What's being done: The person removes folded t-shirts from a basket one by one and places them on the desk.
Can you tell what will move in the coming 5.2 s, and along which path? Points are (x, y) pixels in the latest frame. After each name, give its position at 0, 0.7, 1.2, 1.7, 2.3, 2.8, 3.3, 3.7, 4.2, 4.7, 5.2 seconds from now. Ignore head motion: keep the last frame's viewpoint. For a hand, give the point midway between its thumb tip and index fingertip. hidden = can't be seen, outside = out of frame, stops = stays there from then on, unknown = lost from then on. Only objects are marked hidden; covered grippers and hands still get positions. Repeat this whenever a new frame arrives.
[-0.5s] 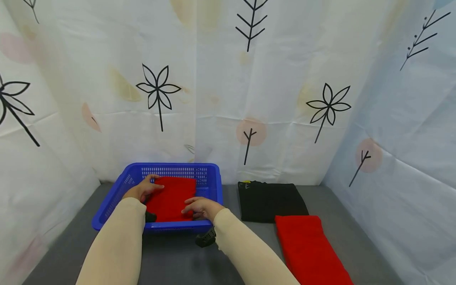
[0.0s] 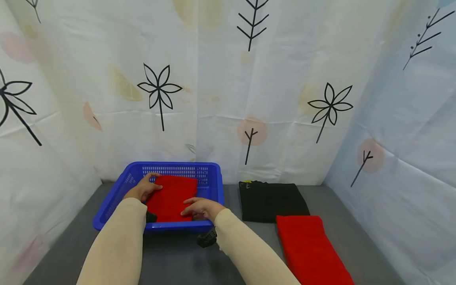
folded red t-shirt: (173, 199) (173, 198) (172, 198) (172, 197) (172, 195) (174, 193) (177, 190) (178, 188) (185, 191) (195, 201) (204, 216)
left hand: (158, 182) (158, 182) (158, 182) (158, 176) (158, 173) (159, 169) (161, 161) (162, 158) (166, 157) (174, 164) (179, 175)
right hand: (181, 210) (180, 211) (180, 211) (181, 207) (183, 203) (185, 199) (190, 194) (194, 191) (203, 192) (215, 201) (226, 218)

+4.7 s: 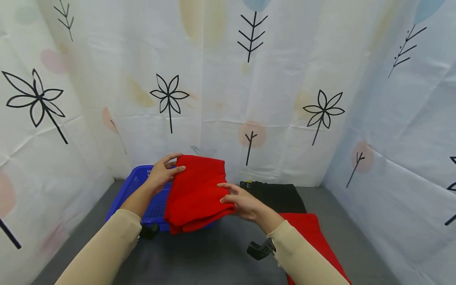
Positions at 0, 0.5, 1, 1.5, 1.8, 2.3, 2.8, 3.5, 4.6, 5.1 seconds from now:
folded red t-shirt: (199, 192) (207, 205) (213, 214) (224, 224) (232, 229) (246, 234) (262, 241) (271, 249) (262, 251) (260, 252)
left hand: (181, 161) (186, 171) (190, 180) (201, 188) (209, 192) (222, 196) (238, 203) (249, 214) (240, 218) (237, 220)
right hand: (216, 193) (226, 208) (232, 217) (245, 227) (253, 232) (267, 237) (283, 244) (289, 255) (282, 261) (281, 263)

